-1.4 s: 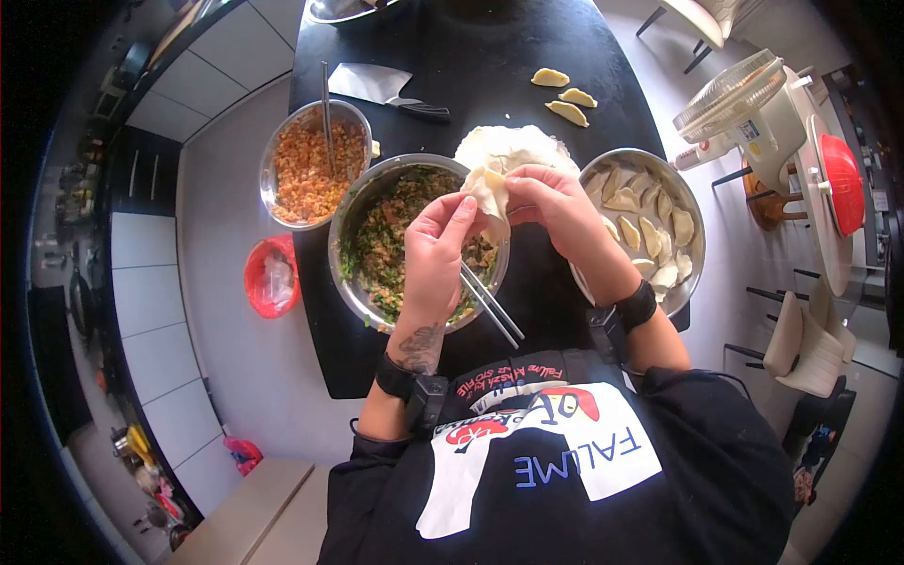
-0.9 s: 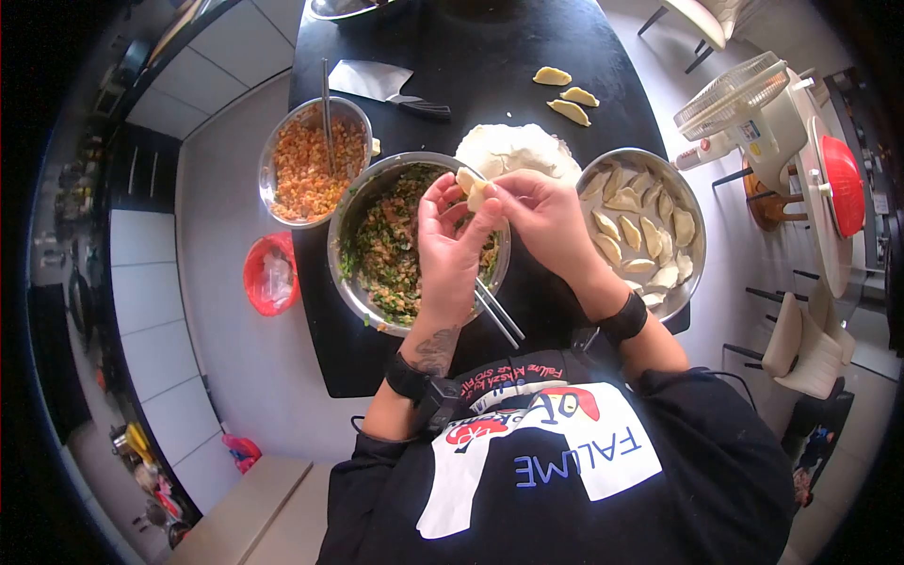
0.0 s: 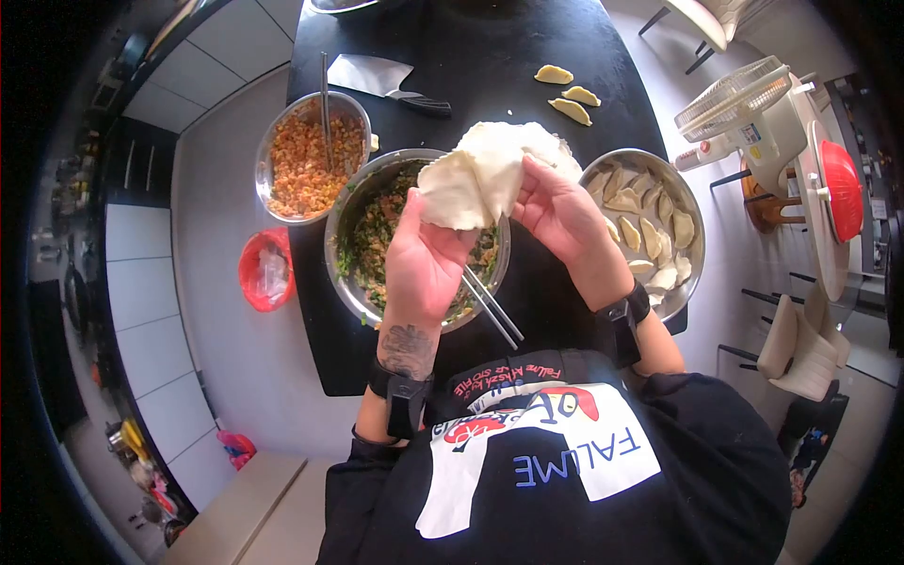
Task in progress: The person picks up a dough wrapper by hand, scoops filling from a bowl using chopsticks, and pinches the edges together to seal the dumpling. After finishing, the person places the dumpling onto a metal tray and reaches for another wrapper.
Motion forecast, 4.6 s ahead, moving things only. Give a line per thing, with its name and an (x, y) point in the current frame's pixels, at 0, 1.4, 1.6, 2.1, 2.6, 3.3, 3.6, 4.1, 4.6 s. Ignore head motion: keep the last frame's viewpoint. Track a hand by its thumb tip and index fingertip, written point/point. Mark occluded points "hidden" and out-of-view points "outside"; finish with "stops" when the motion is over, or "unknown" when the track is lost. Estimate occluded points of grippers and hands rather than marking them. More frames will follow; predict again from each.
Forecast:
round dough wrapper: (453, 192) (347, 277) (346, 280) (347, 277) (350, 275) (401, 264) (399, 263) (389, 272) (411, 275)
pair of metal chopsticks: (490, 304) (456, 216) (481, 219) (485, 208) (496, 208) (448, 229) (449, 235) (466, 264) (472, 286)
left hand: (406, 191)/(439, 169) (310, 284)/(337, 258) (310, 288)/(336, 262) (312, 282)/(337, 256) (315, 282)/(340, 255) (370, 264)/(389, 242) (375, 264)/(390, 241) (376, 265)/(387, 244) (389, 264)/(406, 246)
right hand: (532, 157)/(510, 152) (478, 195)/(484, 207) (499, 190)/(510, 203) (500, 176)/(501, 186) (532, 157)/(522, 173) (516, 161)/(501, 183) (518, 163)/(505, 189) (499, 266)/(490, 257) (510, 272)/(473, 270)

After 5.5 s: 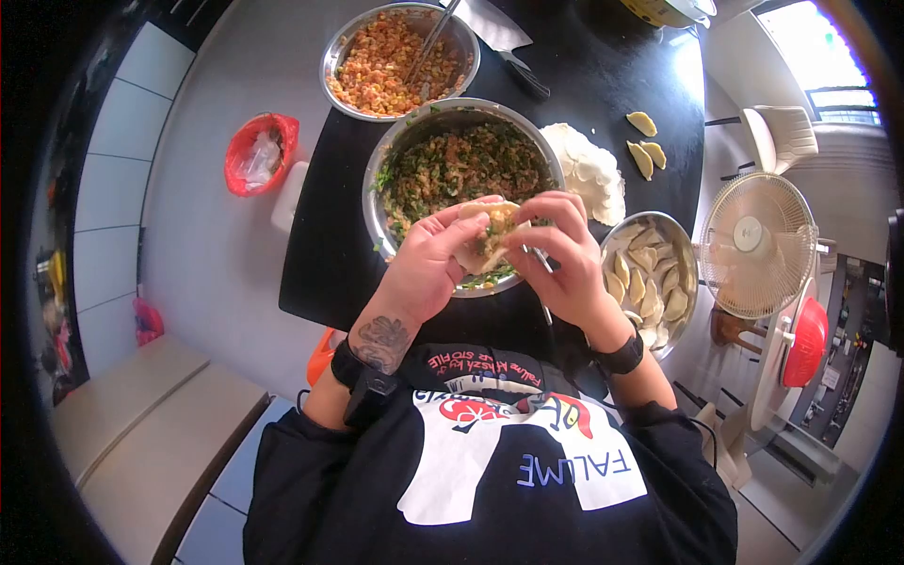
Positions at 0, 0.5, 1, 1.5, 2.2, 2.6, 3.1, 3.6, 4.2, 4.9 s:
round dough wrapper: (489, 234) (487, 233) (450, 210) (408, 213) (402, 209) (405, 213) (460, 230) (449, 224) (464, 229) (477, 233)
pair of metal chopsticks: (541, 271) (541, 271) (541, 271) (524, 260) (561, 234) (569, 237) (564, 218) (587, 202) (516, 291) (516, 291)
left hand: (482, 216)/(502, 203) (476, 214)/(494, 195) (436, 195)/(454, 180) (369, 193)/(403, 183) (364, 191)/(396, 176) (367, 196)/(399, 179) (428, 206)/(456, 194) (439, 212)/(451, 189) (457, 207)/(469, 190) (451, 196)/(481, 190)
right hand: (513, 251)/(513, 237) (516, 268)/(499, 226) (548, 232)/(541, 208) (529, 275)/(518, 257) (598, 187)/(588, 211) (610, 195)/(595, 217) (643, 181)/(611, 203) (688, 181)/(648, 197) (544, 252)/(511, 217) (531, 247)/(499, 206)

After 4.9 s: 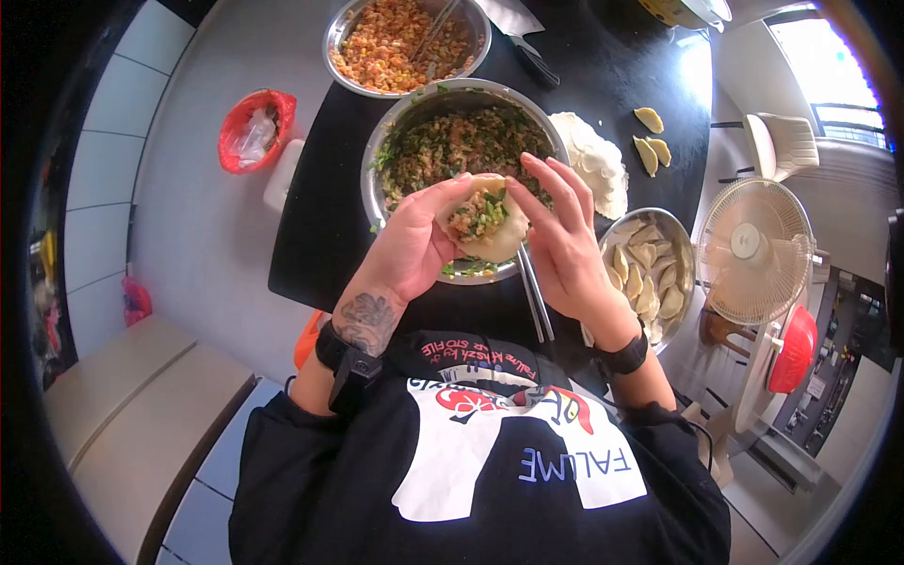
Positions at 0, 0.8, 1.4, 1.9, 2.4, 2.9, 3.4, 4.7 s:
round dough wrapper: (483, 218) (489, 228) (490, 227) (498, 236) (492, 234) (506, 243) stops
left hand: (458, 177)/(489, 173) (473, 196)/(499, 191) (475, 194)/(500, 189) (503, 221)/(524, 218) (505, 236)/(524, 209) (484, 235)/(510, 227) (492, 236)/(528, 197) (493, 233)/(514, 209)
right hand: (538, 236)/(508, 190) (511, 284)/(510, 210) (516, 271)/(519, 201) (512, 251)/(513, 234) (517, 259)/(520, 241) (512, 239)/(519, 219) (520, 239)/(527, 220) (518, 246)/(514, 225)

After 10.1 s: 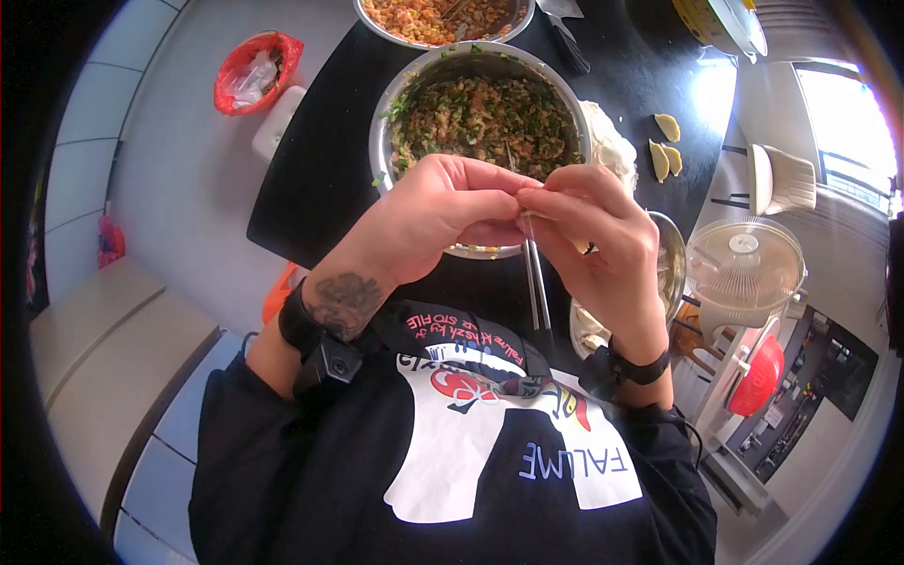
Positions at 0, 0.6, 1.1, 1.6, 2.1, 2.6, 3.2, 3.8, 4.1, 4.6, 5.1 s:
round dough wrapper: (537, 218) (541, 210) (528, 207) (557, 198) (547, 186) (542, 186) (537, 188) (539, 184) (536, 177) (519, 180) (505, 185)
left hand: (515, 197)/(538, 190) (510, 198)/(534, 184) (515, 190)/(539, 181) (505, 177)/(536, 173) (493, 172)/(525, 171) (490, 170)/(521, 170) (480, 168)/(510, 165) (491, 182)/(505, 162) (490, 176)/(502, 132) (500, 204)/(514, 117) (530, 225)/(546, 144)
right hand: (535, 225)/(535, 203) (540, 222)/(538, 200) (535, 217)/(531, 195) (546, 198)/(543, 179) (538, 187)/(533, 171) (535, 184)/(527, 164) (524, 193)/(520, 166) (522, 188)/(528, 162) (523, 186)/(534, 152) (518, 193)/(524, 149) (532, 217)/(536, 166)

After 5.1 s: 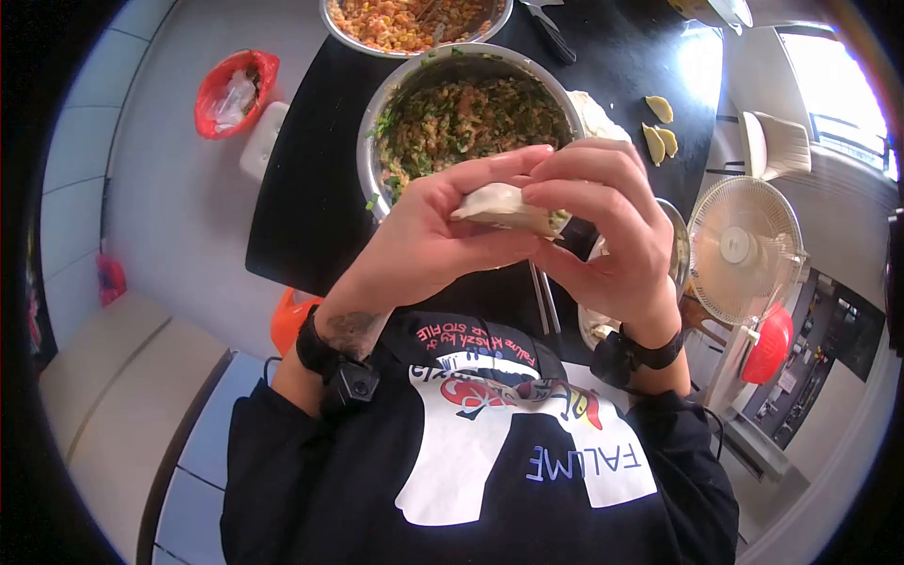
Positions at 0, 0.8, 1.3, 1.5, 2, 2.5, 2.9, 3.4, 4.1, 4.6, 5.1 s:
round dough wrapper: (504, 210) (522, 201) (542, 211) (544, 221) (542, 228) (541, 227) (555, 235) (559, 239) (555, 255) (564, 258) (550, 249)
left hand: (533, 250)/(542, 158) (547, 242)/(550, 170) (562, 241)/(563, 188) (565, 247)/(565, 202) (559, 256)/(552, 171) (556, 253)/(566, 204) (570, 263)/(583, 211) (577, 269)/(586, 209) (567, 282)/(586, 240) (573, 290)/(588, 193) (562, 279)/(585, 195)
right hand: (534, 240)/(536, 194) (561, 257)/(574, 219) (579, 235)/(602, 216) (583, 234)/(604, 213) (577, 238)/(595, 209) (593, 254)/(622, 221) (592, 262)/(610, 236) (588, 266)/(604, 240) (603, 258)/(624, 234) (591, 276)/(614, 236) (588, 271)/(602, 250)

